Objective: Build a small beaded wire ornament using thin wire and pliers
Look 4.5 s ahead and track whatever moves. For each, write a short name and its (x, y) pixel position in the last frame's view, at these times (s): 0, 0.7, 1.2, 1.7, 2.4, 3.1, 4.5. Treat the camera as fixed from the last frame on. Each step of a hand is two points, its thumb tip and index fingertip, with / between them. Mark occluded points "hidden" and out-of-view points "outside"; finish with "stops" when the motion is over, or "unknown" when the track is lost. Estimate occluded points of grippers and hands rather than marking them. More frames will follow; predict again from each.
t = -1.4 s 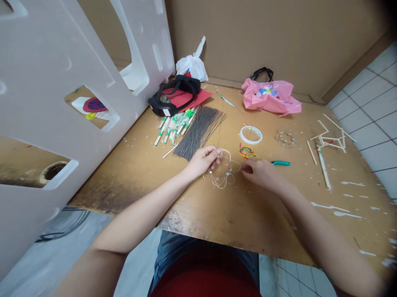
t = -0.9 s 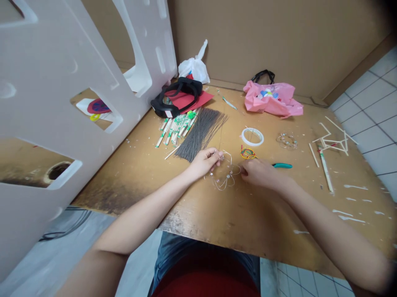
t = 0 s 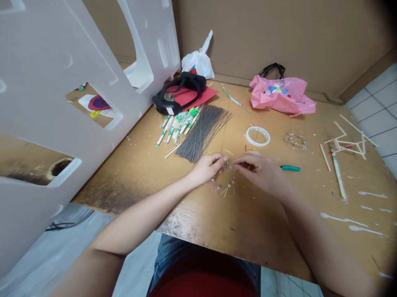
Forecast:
beaded flower-shaped wire ornament: (225, 178) (225, 179) (225, 172) (226, 168) (229, 172) (233, 174) (225, 169)
left hand: (229, 158)/(222, 169) (233, 164)/(233, 163) (227, 153)/(224, 157) (223, 150)/(221, 150) (225, 157)/(230, 157) (223, 165)/(226, 169) (225, 150)/(226, 157)

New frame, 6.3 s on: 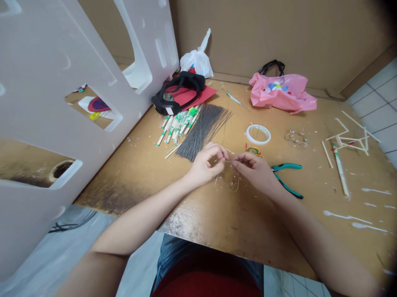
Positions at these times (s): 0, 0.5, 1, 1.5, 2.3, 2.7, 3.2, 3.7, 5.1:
beaded flower-shaped wire ornament: (228, 175) (229, 176) (227, 173) (227, 173) (226, 176) (227, 174) (229, 185) stops
teal-handled needle-nose pliers: (274, 171) (274, 171) (274, 171) (274, 171) (274, 172) (274, 173) (277, 180) (302, 164) (276, 177)
left hand: (224, 160)/(222, 163) (228, 154)/(226, 157) (228, 153)/(227, 156) (225, 154)/(230, 152) (226, 156)/(233, 152) (223, 156)/(231, 152) (234, 169)/(239, 164) (234, 169)/(240, 164) (235, 172)/(241, 167)
right hand: (232, 162)/(233, 163) (235, 164)/(233, 162) (235, 163)/(234, 161) (236, 160)/(234, 159) (280, 190)/(280, 166) (286, 185)/(279, 168) (288, 192)/(283, 171) (311, 177)/(315, 165) (284, 184)/(287, 170)

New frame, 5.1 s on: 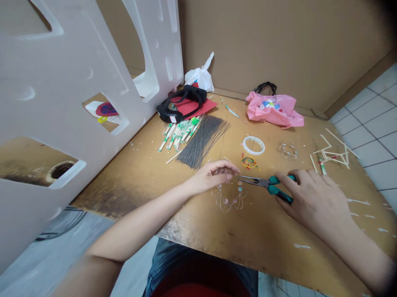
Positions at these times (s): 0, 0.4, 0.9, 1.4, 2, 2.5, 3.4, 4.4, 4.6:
beaded flower-shaped wire ornament: (229, 191) (229, 193) (229, 195) (232, 179) stops
teal-handled needle-nose pliers: (269, 184) (269, 186) (269, 193) (268, 189) (273, 185) (262, 190) (257, 183) (254, 180) (254, 180)
left hand: (234, 178)/(239, 174) (234, 177)/(238, 174) (235, 180)/(239, 175) (233, 170)/(229, 171) (231, 166)/(227, 169) (232, 168)/(229, 173) (231, 166)/(231, 174) (230, 164)/(227, 175) (230, 164)/(227, 176)
right hand: (277, 191)/(279, 179) (277, 193)/(279, 182) (278, 201)/(277, 194) (276, 198)/(276, 190) (279, 194)/(280, 186) (270, 197)/(271, 190) (264, 192)/(268, 185) (259, 188)/(264, 178) (260, 187)/(264, 176)

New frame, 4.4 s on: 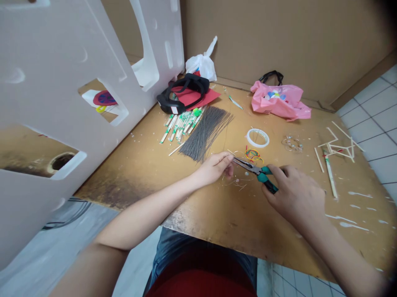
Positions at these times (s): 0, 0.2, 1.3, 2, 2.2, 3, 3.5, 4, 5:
beaded flower-shaped wire ornament: (236, 173) (237, 173) (235, 175) (240, 174) (241, 175) (239, 176) (240, 177) (232, 162) (245, 182)
teal-handled needle-nose pliers: (259, 172) (260, 172) (265, 174) (265, 173) (267, 173) (266, 175) (267, 173) (268, 170) (269, 167)
left hand: (236, 155)/(233, 168) (236, 156)/(232, 168) (237, 163)/(237, 172) (242, 162)/(243, 168) (242, 163)/(243, 168) (240, 162)/(242, 168) (240, 163)/(241, 169) (226, 152)/(232, 157) (246, 169)/(244, 168)
right hand: (264, 180)/(269, 170) (266, 180)/(270, 168) (272, 183)/(270, 174) (274, 178)/(276, 168) (278, 177)/(278, 167) (276, 183)/(275, 174) (276, 178)/(279, 173) (265, 179)/(268, 170) (251, 170)/(251, 174)

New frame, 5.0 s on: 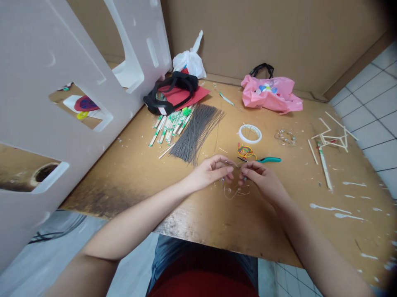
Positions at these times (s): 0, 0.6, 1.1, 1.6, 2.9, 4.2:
beaded flower-shaped wire ornament: (236, 181) (238, 184) (236, 184) (235, 186) (228, 173) (228, 182)
left hand: (235, 168)/(234, 166) (236, 171)/(234, 168) (230, 171)/(229, 170) (230, 171)/(223, 174) (228, 159)/(224, 160) (232, 172)/(228, 170)
right hand: (241, 168)/(242, 172) (243, 171)/(244, 174) (240, 171)/(242, 174) (240, 175)/(243, 179) (240, 171)/(237, 166) (235, 174)/(235, 171)

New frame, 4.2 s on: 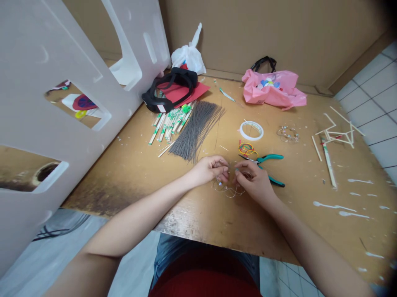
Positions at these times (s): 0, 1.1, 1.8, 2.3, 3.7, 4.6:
beaded flower-shaped wire ornament: (228, 181) (230, 173) (227, 173) (229, 174) (231, 185) (231, 174)
left hand: (232, 170)/(229, 168) (226, 160)/(225, 163) (226, 159)/(226, 164) (226, 161)/(225, 163) (230, 175)/(230, 169) (228, 165)/(228, 162)
right hand: (236, 172)/(235, 169) (240, 168)/(235, 161) (237, 168)/(234, 163) (237, 168)/(236, 166) (236, 173)/(238, 175) (240, 165)/(239, 167)

